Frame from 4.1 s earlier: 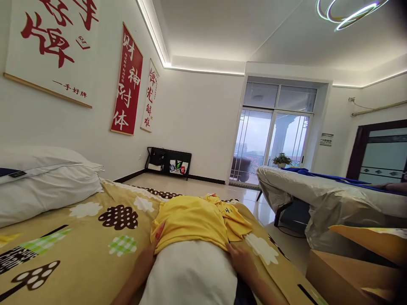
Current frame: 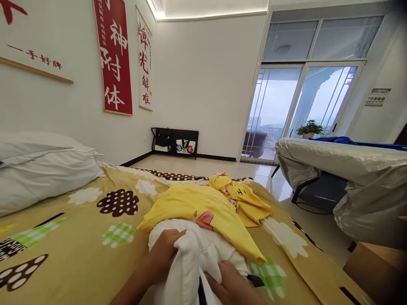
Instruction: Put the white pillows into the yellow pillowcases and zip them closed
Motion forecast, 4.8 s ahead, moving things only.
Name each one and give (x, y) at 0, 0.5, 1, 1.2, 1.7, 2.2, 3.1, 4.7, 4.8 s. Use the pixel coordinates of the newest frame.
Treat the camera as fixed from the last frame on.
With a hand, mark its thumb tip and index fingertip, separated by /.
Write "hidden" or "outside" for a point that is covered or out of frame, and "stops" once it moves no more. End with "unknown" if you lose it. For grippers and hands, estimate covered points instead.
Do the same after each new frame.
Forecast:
white pillow: (194, 254) (190, 286) outside outside (182, 303) outside outside (198, 289) (200, 288)
yellow pillowcase with carrot print: (197, 213) (197, 213) (197, 213) (190, 227) (187, 240) (181, 223) (190, 231) (190, 227) (192, 226)
right hand: (201, 274)/(205, 279) (201, 253)/(196, 255) (194, 285)/(205, 296) (188, 288)/(201, 301) (197, 296)/(195, 296) unknown

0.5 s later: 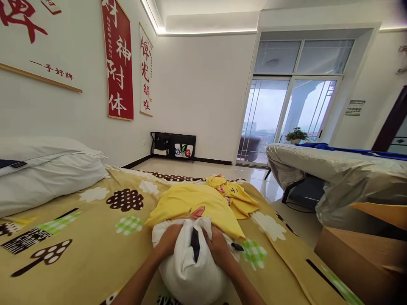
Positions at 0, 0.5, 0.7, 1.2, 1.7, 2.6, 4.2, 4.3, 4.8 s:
white pillow: (193, 254) (188, 268) (186, 267) (188, 262) (200, 259) (202, 262) (199, 254) (201, 254) (201, 260)
yellow pillowcase with carrot print: (193, 206) (193, 206) (191, 215) (190, 219) (185, 208) (192, 215) (192, 214) (193, 214) (191, 210)
left hand: (190, 235)/(188, 240) (191, 256)/(194, 257) (183, 244)/(187, 243) (202, 249)/(199, 255) (213, 222)/(212, 230) (178, 243)/(185, 238) (175, 230)/(177, 228) (175, 234)/(178, 232) (177, 221)/(175, 226)
right hand: (201, 228)/(197, 233) (196, 247)/(204, 257) (192, 252)/(201, 262) (199, 257)/(197, 261) unknown

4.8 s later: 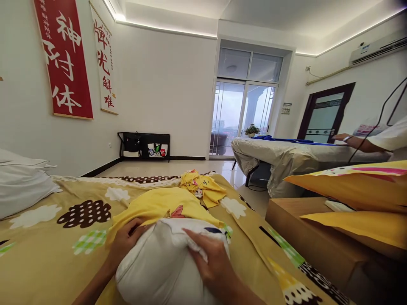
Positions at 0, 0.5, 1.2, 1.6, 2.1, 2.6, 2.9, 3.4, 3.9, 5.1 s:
white pillow: (172, 254) (174, 257) (183, 267) (199, 272) (200, 261) (202, 237) (214, 243) (228, 232) (232, 221) (213, 220)
yellow pillowcase with carrot print: (162, 209) (158, 212) (163, 214) (162, 222) (161, 218) (164, 210) (164, 206) (175, 197) (188, 193) (179, 187)
left hand: (146, 224)/(145, 229) (153, 234)/(153, 235) (157, 246)/(155, 246) (177, 245)/(174, 255) (166, 241)/(168, 248) (158, 267)/(161, 242) (166, 246)/(167, 229) (187, 225)/(185, 217) (184, 232)/(189, 230) (179, 203)/(185, 198)
right hand: (191, 248)/(182, 229) (172, 231)/(170, 232) (185, 236)/(179, 240) (204, 256)/(202, 239) (173, 295)/(168, 252) (193, 253)/(189, 227) (201, 256)/(194, 234) (195, 252)/(194, 224) (213, 210)/(215, 207) (209, 226)/(206, 206)

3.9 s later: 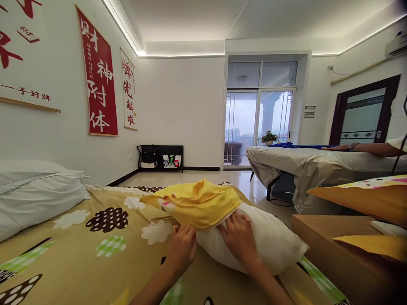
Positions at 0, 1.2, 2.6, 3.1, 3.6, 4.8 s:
white pillow: (242, 236) (221, 232) (176, 257) (170, 261) (171, 261) (151, 275)
yellow pillowcase with carrot print: (197, 203) (187, 197) (168, 215) (171, 218) (165, 226) (157, 226)
left hand: (193, 243)/(197, 241) (187, 212)/(193, 207) (162, 217)/(159, 218) (132, 236)/(135, 227) (152, 245)/(158, 243) (135, 262)/(146, 258)
right hand: (221, 222)/(224, 220) (217, 238)/(215, 217) (167, 300)/outside (144, 299)/outside (154, 295)/(145, 299) (164, 257)/(159, 252)

